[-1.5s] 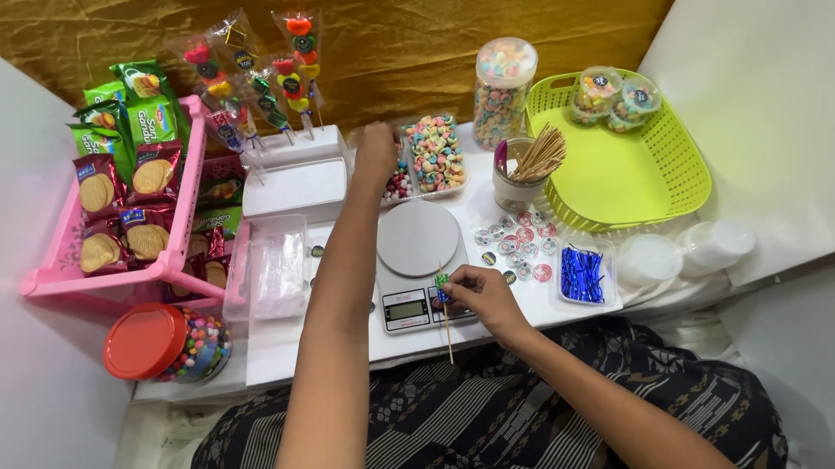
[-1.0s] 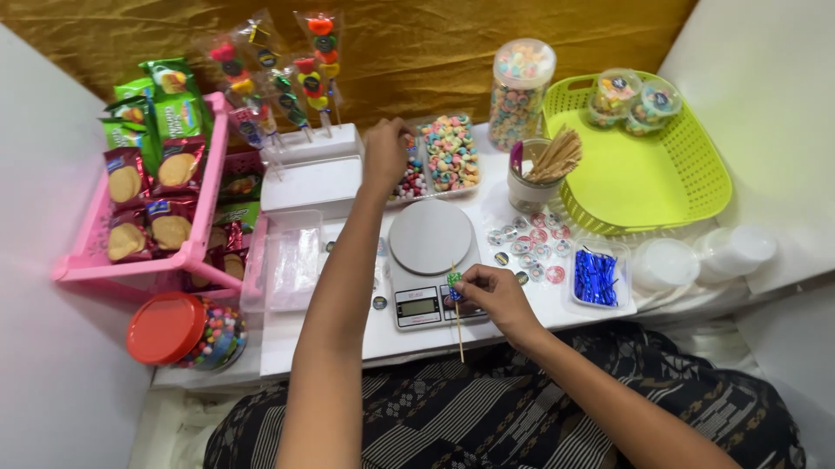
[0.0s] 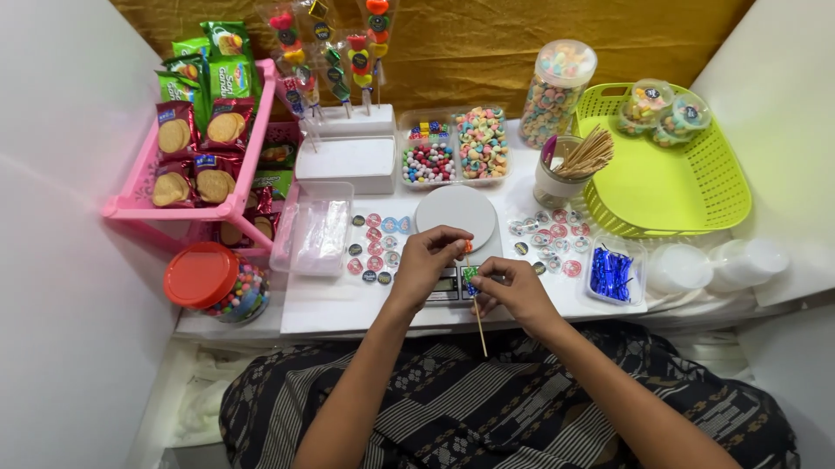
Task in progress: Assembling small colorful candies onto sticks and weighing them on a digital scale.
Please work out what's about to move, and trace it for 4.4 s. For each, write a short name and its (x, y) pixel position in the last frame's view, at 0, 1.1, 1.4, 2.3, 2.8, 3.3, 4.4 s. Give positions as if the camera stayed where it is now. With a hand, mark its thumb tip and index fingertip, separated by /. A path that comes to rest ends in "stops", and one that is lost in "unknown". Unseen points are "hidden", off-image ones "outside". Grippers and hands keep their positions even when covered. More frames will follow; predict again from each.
wooden skewer with green and blue cube candies: (474, 297) (477, 292) (476, 292) (475, 293) (476, 293) (477, 290) (485, 276)
left hand: (463, 245)/(470, 238) (460, 244)/(471, 243) (460, 239)/(467, 237) (463, 242)/(464, 238) (464, 242)/(463, 237) (468, 245)/(466, 241) (483, 256)/(479, 253)
right hand: (474, 282)/(474, 284) (473, 279)/(472, 282) (475, 275)/(474, 279) (474, 278)/(473, 282) (475, 277)/(474, 282) (476, 275)/(475, 279) (485, 264)/(481, 267)

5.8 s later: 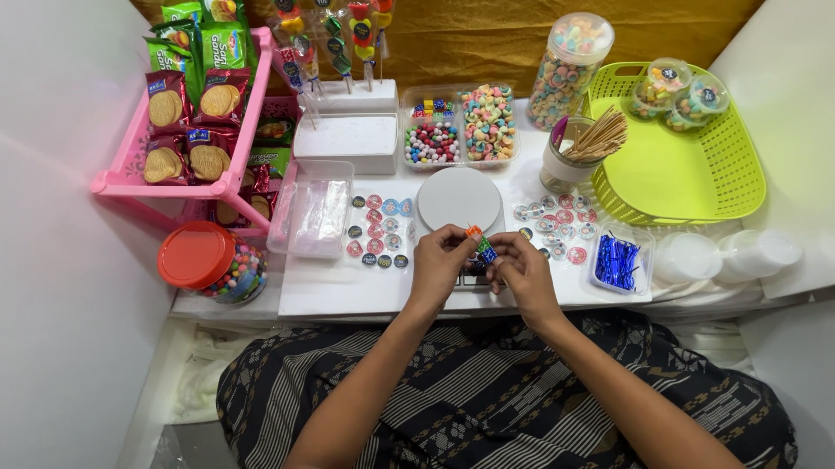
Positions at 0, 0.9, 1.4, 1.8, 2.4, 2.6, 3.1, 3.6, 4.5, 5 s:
wooden skewer with green and blue cube candies: (492, 261) (494, 264) (483, 246) (480, 241) (478, 238) (478, 238) (485, 231) stops
orange cube candy: (474, 233) (482, 239) (461, 231) (457, 229) stops
left hand: (480, 239)/(477, 242) (482, 241)/(485, 244) (458, 234)/(457, 239) (453, 234)/(442, 242) (454, 236)/(459, 224) (456, 236)/(459, 224) (455, 237)/(454, 226) (458, 240)/(455, 227) stops
right hand: (497, 262)/(489, 242) (496, 252)/(490, 251) (477, 241)/(472, 236) (476, 233)/(470, 229) (475, 231)/(472, 228) (473, 227)/(472, 226) (492, 233)/(490, 221) (485, 237)/(481, 226) (482, 239)/(480, 233) (483, 240)/(481, 234)

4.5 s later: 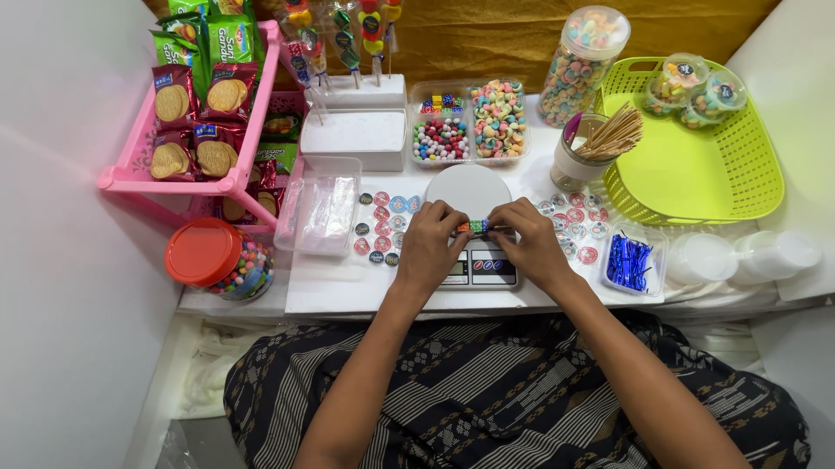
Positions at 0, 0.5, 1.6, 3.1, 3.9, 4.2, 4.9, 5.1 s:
left hand: (470, 232)/(465, 222) (471, 231)/(467, 221) (472, 233)/(467, 222) (471, 233)/(466, 221) (471, 232)/(466, 221) (469, 233)/(465, 219) (342, 198)/(340, 185) (343, 221)/(327, 204)
right hand: (490, 233)/(489, 228) (492, 234)/(490, 228) (483, 234)/(479, 226) (483, 234)/(479, 227) (494, 232)/(488, 221) (494, 233)/(490, 221) (503, 214)/(498, 211) (501, 216)/(496, 213)

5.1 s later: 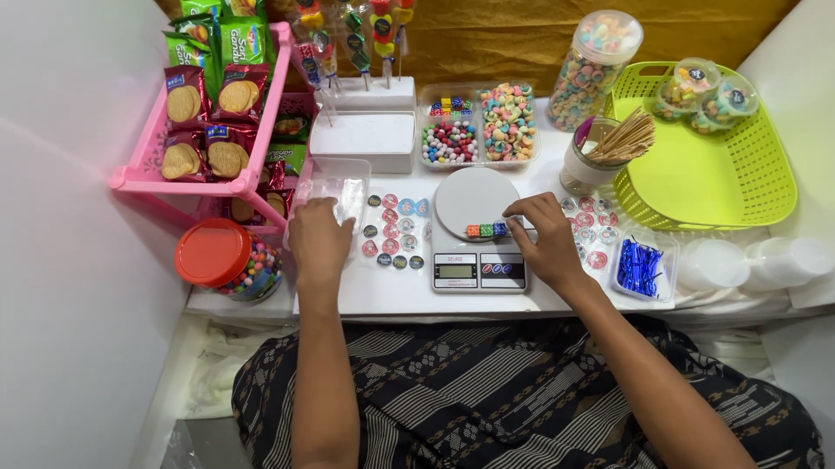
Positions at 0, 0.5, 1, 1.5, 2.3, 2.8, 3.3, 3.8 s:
small clear plastic bag: (338, 208) (340, 210) (359, 210) (480, 217) (490, 230) stops
left hand: (350, 221)/(334, 204) (328, 224)/(333, 217) (368, 205)/(364, 199) (494, 251)/(473, 222) (483, 243)/(483, 231) (496, 234)/(499, 225) (486, 227)/(477, 226) (490, 229)/(477, 228)
right hand: (509, 219)/(504, 216) (510, 220)/(504, 217) (508, 210)/(499, 206) (496, 227)/(493, 230) (512, 213)/(510, 211) (501, 231)/(506, 227) (494, 233)/(497, 216) (514, 219)/(513, 224)

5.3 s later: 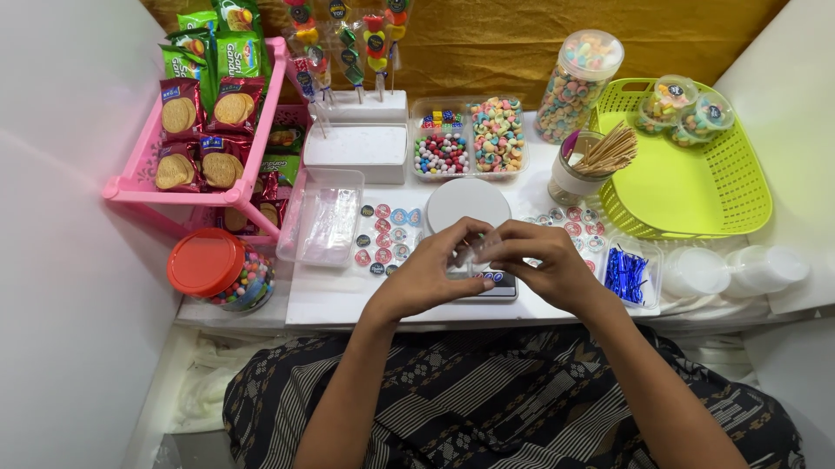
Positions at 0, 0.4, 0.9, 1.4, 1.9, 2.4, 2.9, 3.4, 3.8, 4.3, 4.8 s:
small clear plastic bag: (472, 253) (460, 247) (450, 250) (435, 243) stops
left hand: (491, 286)/(494, 239) (473, 267)/(470, 234) (459, 266)/(453, 235) (430, 259)/(425, 234) (429, 260)/(420, 235) (435, 261)/(420, 234) (436, 261)/(422, 235) (437, 261)/(424, 231) (437, 263)/(434, 227) stops
right hand: (489, 262)/(475, 262) (486, 261)/(477, 262) (484, 256)/(473, 255) (511, 247)/(508, 233) (517, 244)/(513, 239) (516, 245)/(513, 242) (515, 246)/(511, 242) (515, 247)/(511, 242) (513, 250)/(510, 240) (478, 251)/(471, 238) (468, 248)/(466, 243)

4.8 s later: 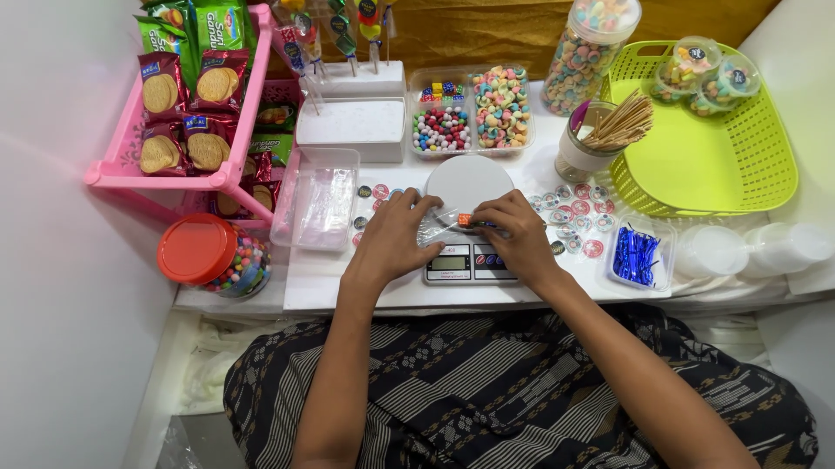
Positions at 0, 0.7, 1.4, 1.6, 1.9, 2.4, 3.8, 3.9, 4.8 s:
left hand: (437, 247)/(439, 207) (439, 246)/(441, 206) (439, 248)/(441, 207) (440, 249)/(441, 207) (441, 249)/(443, 206) (441, 248)/(444, 205) (452, 257)/(454, 210) (453, 258)/(454, 213) (439, 218)/(443, 232)

